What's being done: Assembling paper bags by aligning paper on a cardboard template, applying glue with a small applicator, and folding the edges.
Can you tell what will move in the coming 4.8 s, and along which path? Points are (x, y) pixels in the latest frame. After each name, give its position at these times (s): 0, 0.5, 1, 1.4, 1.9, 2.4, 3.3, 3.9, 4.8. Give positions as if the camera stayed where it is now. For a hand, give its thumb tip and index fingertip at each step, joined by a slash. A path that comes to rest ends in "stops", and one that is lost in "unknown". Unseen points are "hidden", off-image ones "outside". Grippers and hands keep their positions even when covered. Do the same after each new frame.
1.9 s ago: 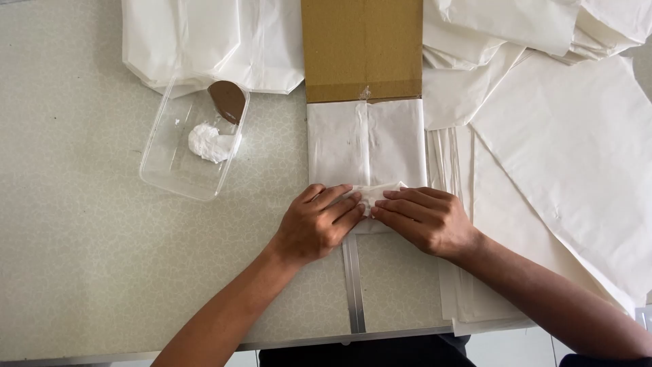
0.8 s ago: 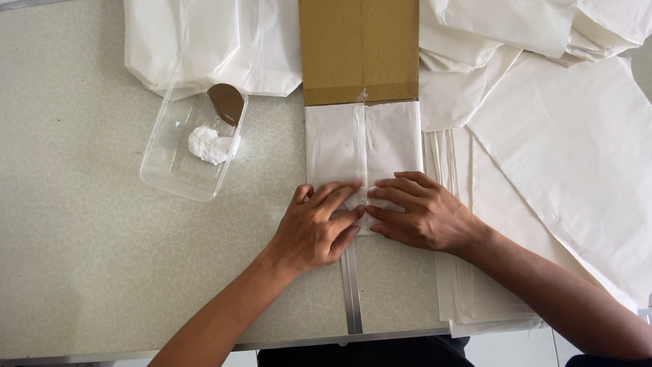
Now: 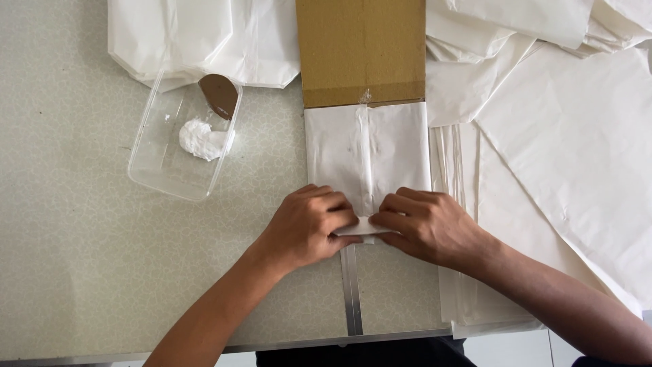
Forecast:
brown cardboard template: (364, 87) (365, 92) (362, 93) (351, 97) (432, 15) (448, 13) (539, 10) (483, 74) (373, 199)
white paper bag: (367, 168) (368, 172) (368, 177) (370, 181) (377, 141) (394, 136) (400, 146) (344, 50) (350, 17)
left hand: (360, 238)/(352, 226) (366, 240)/(356, 234) (375, 238)/(358, 237) (378, 249)/(364, 243) (359, 211)/(309, 180) (364, 210)/(360, 196) (357, 219)/(349, 186) (311, 144)/(296, 125) (323, 122)/(314, 115)
right hand: (382, 230)/(381, 228) (377, 254)/(384, 239) (360, 132)/(366, 106) (353, 118)/(363, 119) (402, 76)/(410, 78) (448, 37)/(461, 22) outside unknown

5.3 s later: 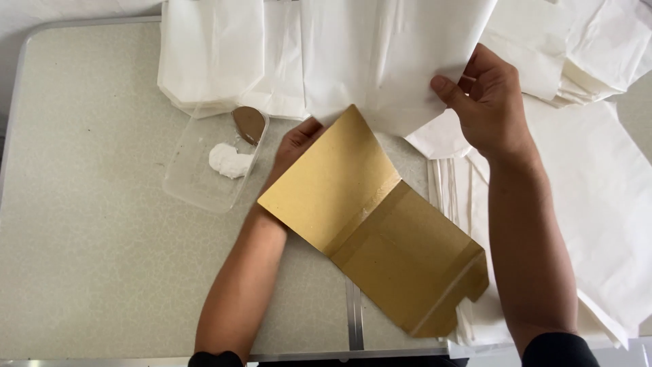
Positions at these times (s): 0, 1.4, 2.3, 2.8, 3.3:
brown cardboard template: (372, 219) (372, 219) (365, 201) (351, 195) (351, 195)
white paper bag: (387, 56) (381, 38) stops
white paper sheet: (596, 204) (596, 204) (596, 204) (610, 200) (594, 207)
left hand: (330, 136)/(323, 142) (372, 124)/(330, 103) (375, 168)/(374, 145) (458, 201)/(457, 181) (449, 149)/(459, 159)
right hand: (437, 81)/(438, 65) (400, 110)/(418, 98) (394, 174)/(408, 158) (490, 175)/(490, 163) (491, 182)/(498, 176)

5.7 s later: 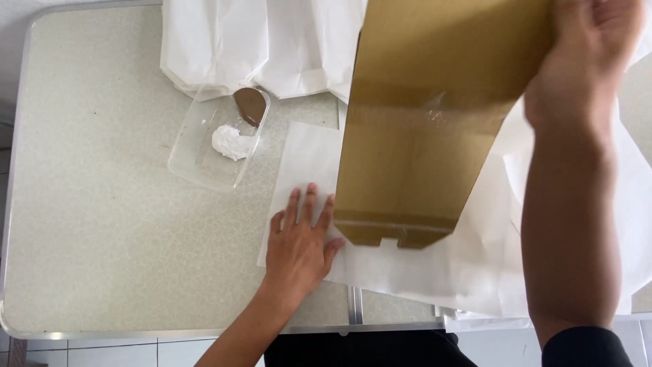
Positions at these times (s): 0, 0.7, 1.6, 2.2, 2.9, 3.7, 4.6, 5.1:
brown cardboard template: (428, 107) (393, 152) (369, 182) (369, 182) (383, 161) (372, 164) (363, 170) (362, 174)
white paper sheet: (392, 260) (354, 211) (359, 230) (359, 230) (362, 218) stops
white paper sheet: (499, 224) (499, 224) (499, 224) (575, 168) (568, 158) stops
left hand: (341, 237)/(331, 197) (318, 213)/(327, 180) (352, 207)/(335, 164) (354, 205)/(335, 161) (329, 193)/(321, 169) (316, 178)/(313, 146) (396, 307)/(418, 240) (404, 270)/(407, 276)
right hand: outside (455, 64)/(455, 55) (483, 208)/(471, 176) (521, 144)/(514, 126) (410, 111)/(416, 110) (403, 126)/(416, 109) (416, 160)/(403, 98) (420, 147)/(404, 114)

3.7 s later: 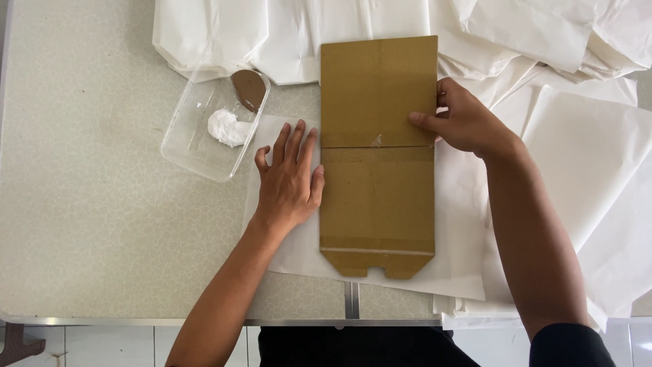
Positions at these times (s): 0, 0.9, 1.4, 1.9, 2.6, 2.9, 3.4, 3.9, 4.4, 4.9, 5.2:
brown cardboard template: (378, 155) (368, 162) (367, 165) (367, 169) (365, 170) (378, 152) (371, 143) (372, 144) (373, 145) (371, 135) (370, 131)
left hand: (319, 168)/(317, 134) (397, 303)/(423, 236) (407, 266)/(409, 273) (396, 267)/(396, 284) (337, 161)/(332, 128) (339, 154)/(314, 120) (329, 133)/(316, 104) (343, 166)/(345, 159) (300, 160)/(311, 134) stops
right hand: (413, 117)/(427, 98) (425, 153)/(415, 86) (429, 139)/(415, 103) (448, 138)/(429, 132) (407, 120)/(428, 81) (418, 107)/(435, 90) (418, 95)/(409, 66) (425, 91)/(418, 69) (425, 88)/(416, 66) (424, 81)/(420, 59) (421, 74)/(413, 53)

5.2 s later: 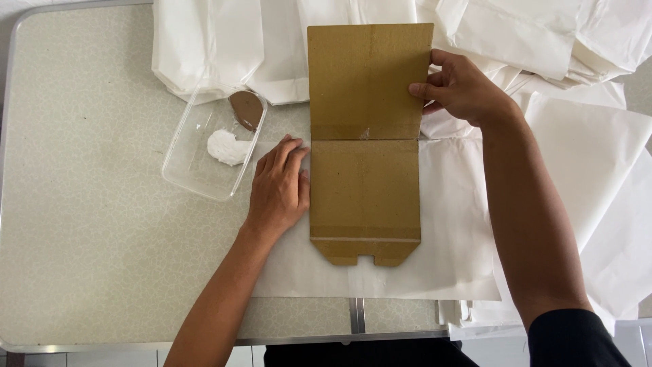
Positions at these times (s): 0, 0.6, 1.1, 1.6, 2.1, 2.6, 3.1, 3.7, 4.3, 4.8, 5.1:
left hand: (300, 175)/(307, 151) (300, 176)/(307, 153) (325, 169)/(309, 148) (324, 168)/(305, 144) (379, 193)/(375, 159) (379, 191)/(377, 162) (380, 192)/(377, 160) (381, 196)/(376, 161) (382, 195)/(377, 158) (374, 193)/(376, 160) (368, 194)/(373, 175)
right hand: (413, 87)/(404, 67) (409, 88)/(400, 67) (408, 104)/(411, 51) (451, 150)/(470, 120) (457, 158)/(458, 123) (447, 162)/(461, 120) (441, 150)/(454, 144) (447, 141)/(452, 135) (454, 147)/(459, 131) (411, 145)/(399, 148) (393, 145)/(372, 137)

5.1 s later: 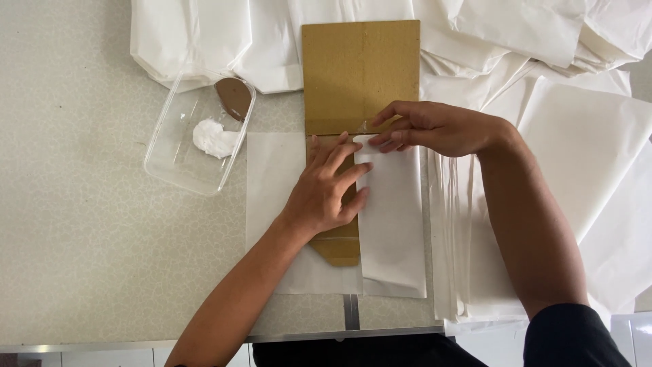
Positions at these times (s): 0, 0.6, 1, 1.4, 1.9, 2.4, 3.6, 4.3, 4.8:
brown glue applicator: (233, 97) (233, 97) (233, 97) (233, 97) (233, 97) (233, 97) (208, 117) (371, 110) (396, 107)
clear plastic glue container: (200, 134) (200, 134) (200, 134) (200, 134) (200, 134) (200, 134) (203, 144) (222, 137) (222, 137)
left hand: (364, 188)/(369, 168) (367, 183)/(370, 157) (364, 180)/(372, 152) (369, 196)/(370, 155) (368, 198)/(360, 154) (359, 191)/(353, 155) (365, 187)/(354, 160) (371, 196)/(352, 147) (370, 190)/(348, 151)
right hand: (390, 137)/(369, 128) (413, 103)/(420, 92) (402, 109)/(430, 87) (377, 190)/(375, 160) (362, 159)/(358, 144) (229, 97)/(237, 67) (220, 112)/(212, 116) (385, 146)/(382, 110) (402, 116)/(412, 100)

